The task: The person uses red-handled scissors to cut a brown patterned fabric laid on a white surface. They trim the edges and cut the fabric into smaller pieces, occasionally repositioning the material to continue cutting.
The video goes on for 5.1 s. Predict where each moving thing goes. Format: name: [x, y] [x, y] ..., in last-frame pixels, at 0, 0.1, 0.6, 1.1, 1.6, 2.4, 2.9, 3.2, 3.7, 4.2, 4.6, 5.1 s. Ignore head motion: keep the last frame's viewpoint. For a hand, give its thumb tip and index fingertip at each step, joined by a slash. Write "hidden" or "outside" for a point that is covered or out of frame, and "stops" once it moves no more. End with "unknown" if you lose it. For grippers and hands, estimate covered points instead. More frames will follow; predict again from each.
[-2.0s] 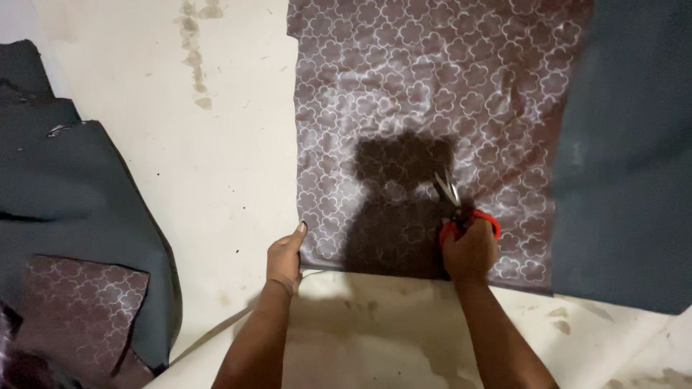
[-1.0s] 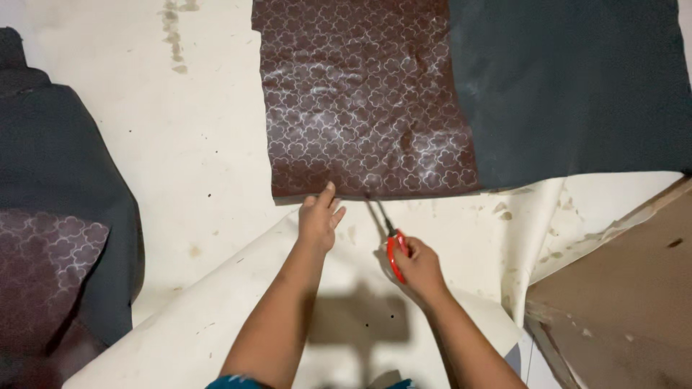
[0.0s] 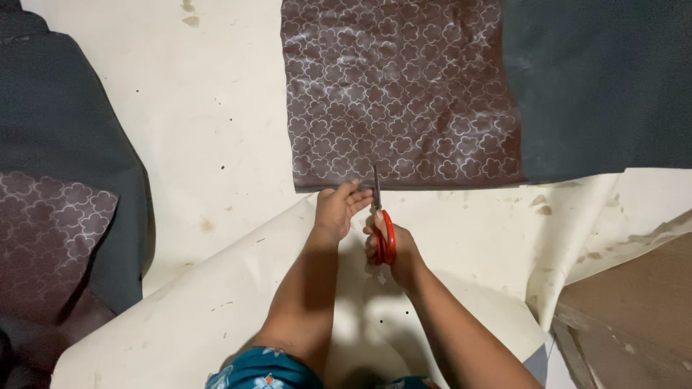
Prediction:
red-handled scissors: [381, 213] [379, 211] [379, 214] [380, 215] [381, 218] [378, 219] [376, 203] [378, 205] [377, 198] [379, 185] [383, 184] [375, 174]
left hand: [357, 170]/[363, 176] [357, 171]/[364, 177] [358, 172]/[365, 179] [358, 173]/[363, 180] [358, 173]/[364, 181] [358, 170]/[367, 180] [358, 172]/[364, 182] [357, 173]/[363, 180] [355, 176]/[360, 185] [354, 178]/[354, 186] stops
right hand: [378, 208]/[363, 229] [376, 205]/[363, 224] [377, 211]/[365, 227] [384, 210]/[371, 225] [384, 213]/[368, 231] [378, 215]/[365, 235] [375, 198]/[361, 219] [375, 201]/[361, 217] [376, 193]/[363, 214] [385, 176]/[367, 203] [390, 178]/[377, 206] [373, 169]/[365, 191]

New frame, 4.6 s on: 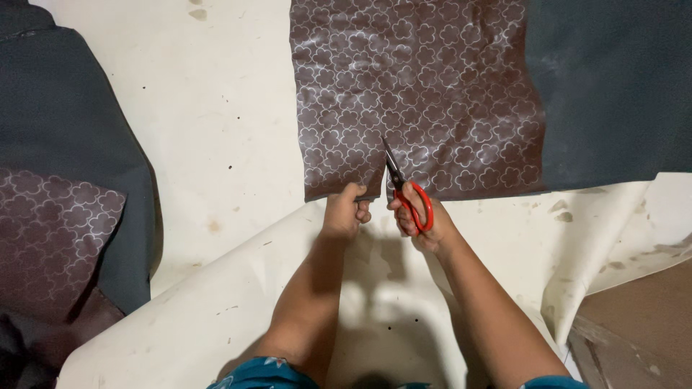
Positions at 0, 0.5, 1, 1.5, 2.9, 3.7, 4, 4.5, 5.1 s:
red-handled scissors: [399, 183] [390, 172] [401, 196] [396, 181] [394, 158] [390, 161] [387, 160] [385, 158] [394, 146]
left hand: [367, 177]/[368, 186] [366, 178]/[370, 187] [374, 174]/[369, 167] [371, 167]/[346, 129] [368, 174]/[344, 134] stops
right hand: [406, 176]/[391, 205] [389, 166]/[379, 190] [399, 192]/[396, 210] [393, 179]/[388, 198] [403, 155]/[396, 171] [398, 159]/[389, 175] [391, 157]/[381, 179] [385, 160]/[370, 178] [399, 143]/[389, 165]

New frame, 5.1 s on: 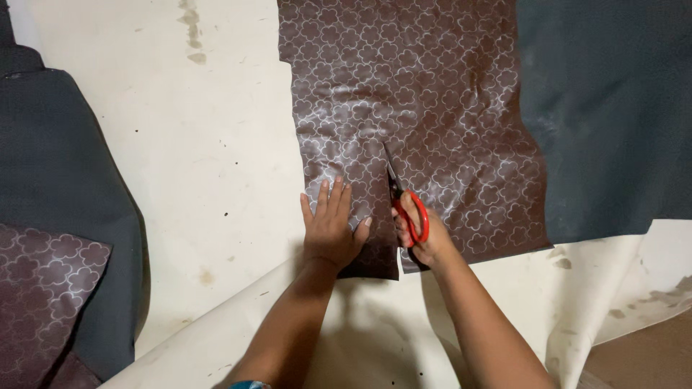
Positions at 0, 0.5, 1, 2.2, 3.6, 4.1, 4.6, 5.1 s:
red-handled scissors: [398, 192] [397, 194] [391, 175] [396, 168] [381, 171] [391, 171] [394, 167] [401, 188]
left hand: [368, 220]/[348, 181] [368, 220]/[347, 180] [366, 219]/[348, 182] [361, 213]/[353, 185] [355, 215]/[350, 187] [356, 213]/[350, 188] [358, 212]/[351, 187] [345, 233]/[339, 214]
right hand: [404, 190]/[393, 211] [397, 195]/[391, 214] [393, 175]/[385, 195] [404, 163]/[390, 189] [385, 166]/[365, 186] [393, 172]/[387, 194] [394, 165]/[390, 189] [403, 187]/[396, 208]

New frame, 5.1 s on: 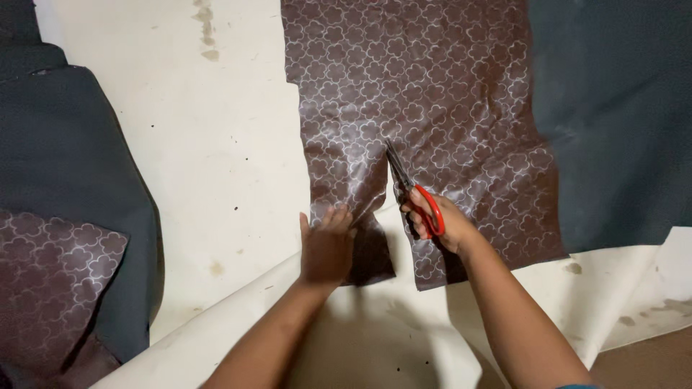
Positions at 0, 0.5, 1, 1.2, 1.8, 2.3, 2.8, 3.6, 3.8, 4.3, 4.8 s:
red-handled scissors: [410, 188] [403, 202] [405, 214] [406, 217] [408, 217] [400, 222] [392, 223] [392, 217] [396, 219] [404, 216] [384, 201]
large brown flower-patterned fabric: [418, 136] [413, 155] [413, 162] [411, 160] [412, 160] [412, 160] [412, 160] [411, 159] [412, 160] [413, 160] [405, 143]
left hand: [353, 232]/[348, 212] [363, 277]/[356, 250] [360, 196]/[355, 164] [350, 191]/[345, 157] [349, 193]/[338, 158] [349, 194]/[338, 160] [347, 195]/[338, 161] [348, 194]/[337, 160] [348, 196]/[337, 162] [346, 196]/[337, 162] [329, 170]/[326, 135]
right hand: [412, 188]/[404, 208] [411, 203]/[404, 227] [411, 214]/[402, 237] [414, 215]/[398, 237] [422, 220]/[404, 241] [411, 227]/[395, 244] [396, 229]/[379, 244] [393, 220]/[384, 238] [397, 222]/[386, 240] [405, 222]/[397, 240] [382, 207]/[376, 224]

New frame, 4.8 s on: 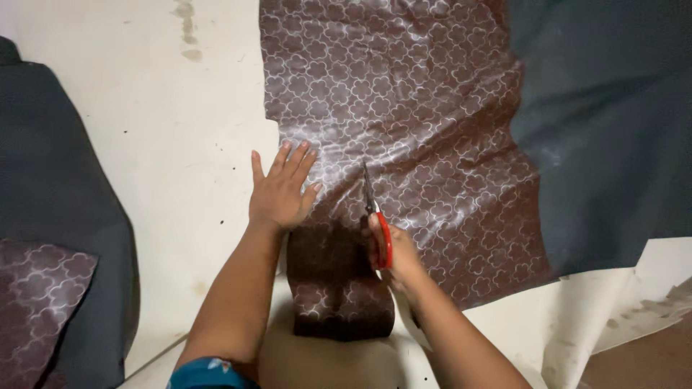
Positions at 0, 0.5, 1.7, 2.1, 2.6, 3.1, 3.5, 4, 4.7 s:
red-handled scissors: [375, 212] [377, 213] [368, 181] [371, 184] [370, 186] [365, 187] [369, 168] [372, 171] [369, 158]
right hand: [374, 219]/[367, 236] [378, 220]/[364, 234] [376, 183]/[356, 202] [378, 186]/[361, 205] [377, 186]/[361, 206] [369, 189]/[352, 209] [371, 170]/[359, 191] [375, 172]/[363, 195] [369, 158]/[359, 181]

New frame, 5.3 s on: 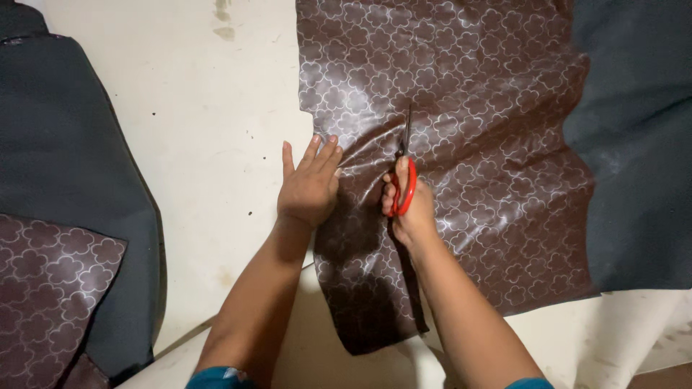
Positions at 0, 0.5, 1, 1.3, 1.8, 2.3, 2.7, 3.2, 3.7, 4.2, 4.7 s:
red-handled scissors: [404, 158] [406, 152] [405, 152] [408, 142] [415, 144] [415, 145] [413, 139] [414, 127] [421, 133] [419, 124] [421, 112]
left hand: [336, 172]/[338, 147] [336, 170]/[338, 147] [337, 170]/[337, 148] [337, 168]/[338, 147] [336, 168]/[337, 147] [334, 169]/[334, 152] [334, 168]/[333, 154] [335, 167]/[334, 155] [332, 166]/[331, 155] stops
right hand: [403, 158]/[388, 180] [406, 152]/[387, 172] [405, 152]/[389, 169] [412, 141]/[392, 165] [422, 145]/[402, 168] [415, 148]/[401, 168] [414, 140]/[400, 163] [416, 121]/[401, 150] [424, 130]/[411, 157] [421, 120]/[411, 148] [422, 108]/[412, 135]

